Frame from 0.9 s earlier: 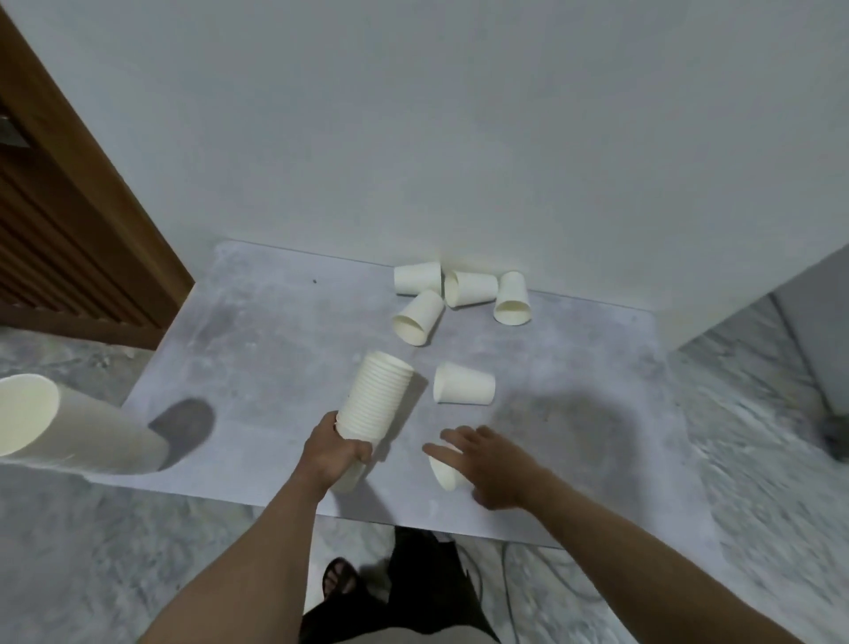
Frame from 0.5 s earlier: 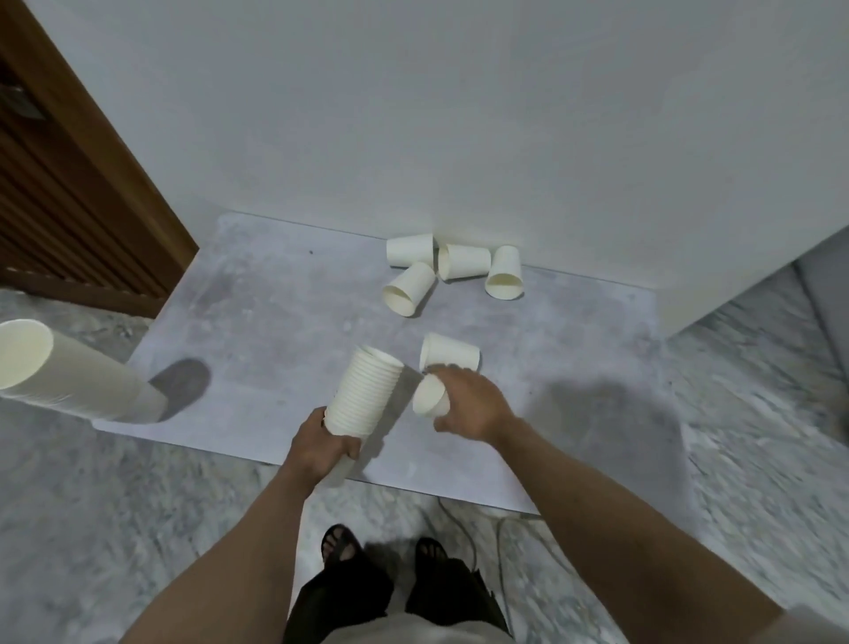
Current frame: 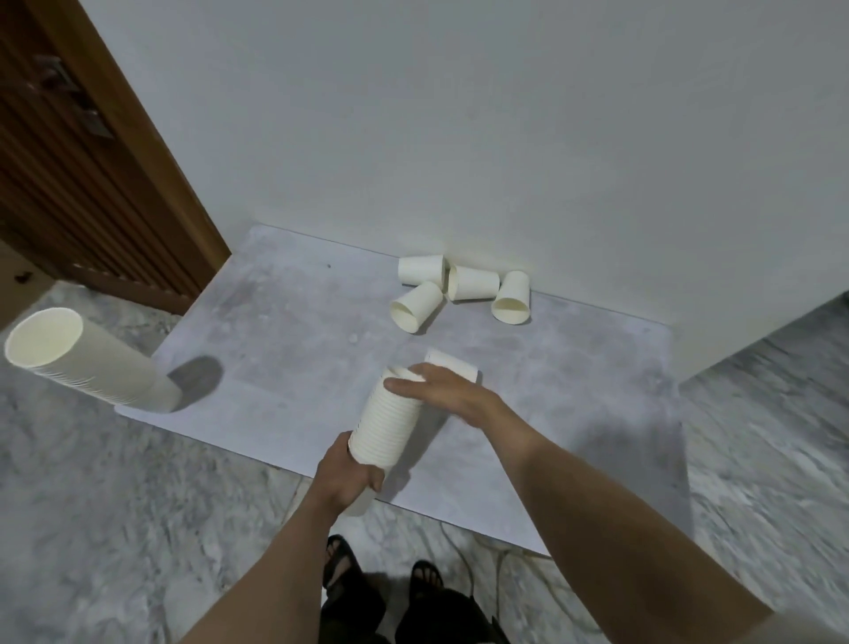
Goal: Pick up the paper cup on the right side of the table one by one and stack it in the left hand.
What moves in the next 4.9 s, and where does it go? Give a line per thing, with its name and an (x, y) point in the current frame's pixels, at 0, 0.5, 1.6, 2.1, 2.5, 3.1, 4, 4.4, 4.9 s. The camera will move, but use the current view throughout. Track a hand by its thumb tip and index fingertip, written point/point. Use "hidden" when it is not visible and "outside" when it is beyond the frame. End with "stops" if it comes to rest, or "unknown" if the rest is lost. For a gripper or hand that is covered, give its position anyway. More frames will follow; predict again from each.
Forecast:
stack of white paper cups: (383, 430) (370, 415) (344, 361) (325, 326) (326, 335) (327, 323) (343, 314) (366, 313) (359, 311)
white paper cup: (452, 365) (431, 375) hidden hidden hidden hidden hidden hidden hidden
white paper cup: (417, 307) (417, 307) (413, 307) (421, 313) (406, 287) hidden hidden hidden hidden
white paper cup: (422, 270) (422, 270) (422, 270) (422, 270) (417, 284) (410, 306) (389, 292) hidden hidden
white paper cup: (474, 283) (474, 283) (474, 283) (474, 283) (474, 283) (474, 283) (474, 283) (463, 282) (433, 288)
left hand: (379, 481)/(375, 451) (365, 465)/(359, 433) (327, 398)/(334, 376) (314, 359)/(318, 343) (312, 368)/(318, 350) (304, 358)/(314, 341) (319, 343)/(327, 326) (338, 342)/(348, 325) (333, 342)/(341, 326)
right hand: (383, 378)/(400, 378) (441, 393)/(434, 347) (408, 320)/(409, 295) (419, 314)/(402, 310) (381, 262)/(412, 252) (400, 296)/(429, 276) (373, 300)/(369, 257) (461, 283)/(462, 259) (415, 288)/(436, 253)

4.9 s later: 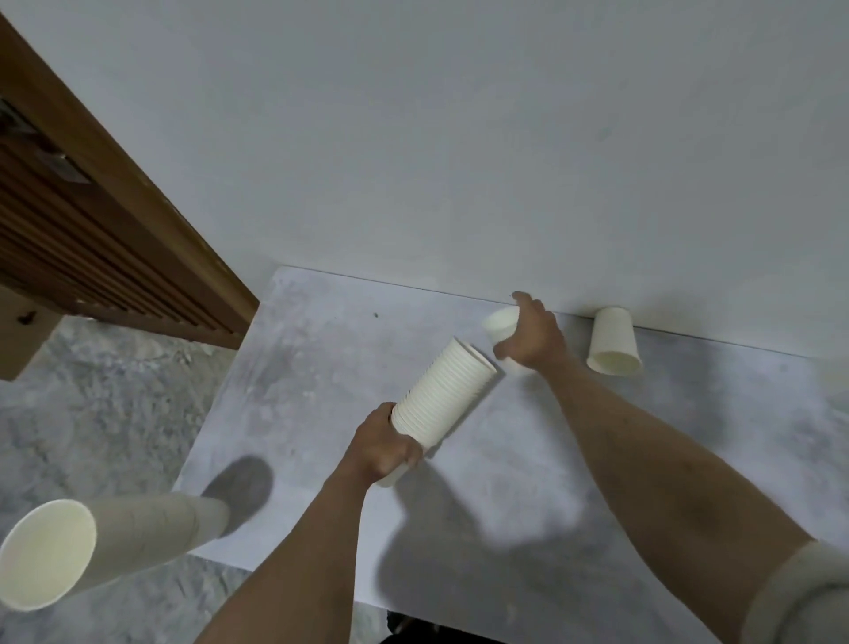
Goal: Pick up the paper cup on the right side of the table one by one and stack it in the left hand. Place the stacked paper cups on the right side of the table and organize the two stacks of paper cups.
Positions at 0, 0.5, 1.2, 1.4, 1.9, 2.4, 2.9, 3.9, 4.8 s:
stack of white paper cups: (438, 401) (466, 419) (478, 384) (468, 389) (441, 435) (384, 464) (280, 446) (278, 392) (742, 314)
stack of white paper cups: (113, 542) (113, 542) (113, 542) (113, 542) (113, 542) (113, 542) (113, 542) (164, 439) (593, 286)
white paper cup: (509, 337) (506, 373) hidden hidden hidden hidden hidden hidden hidden
white paper cup: (614, 341) (614, 341) (587, 361) (558, 375) (529, 340) (414, 383) hidden hidden hidden
left hand: (416, 457)/(413, 416) (453, 481)/(443, 433) (461, 436)/(454, 400) (448, 444)/(443, 407) (420, 500)/(417, 450) (382, 542)/(377, 485) (320, 537)/(298, 494) (228, 465)/(170, 426) (611, 368)/(575, 312)
right hand: (495, 350)/(514, 298) (504, 366)/(498, 376) (594, 374)/(584, 339) (558, 389)/(570, 354) (524, 330)/(554, 320) (383, 429)/(431, 361) (255, 517)/(289, 423) (260, 461)/(298, 374) (652, 368)/(749, 332)

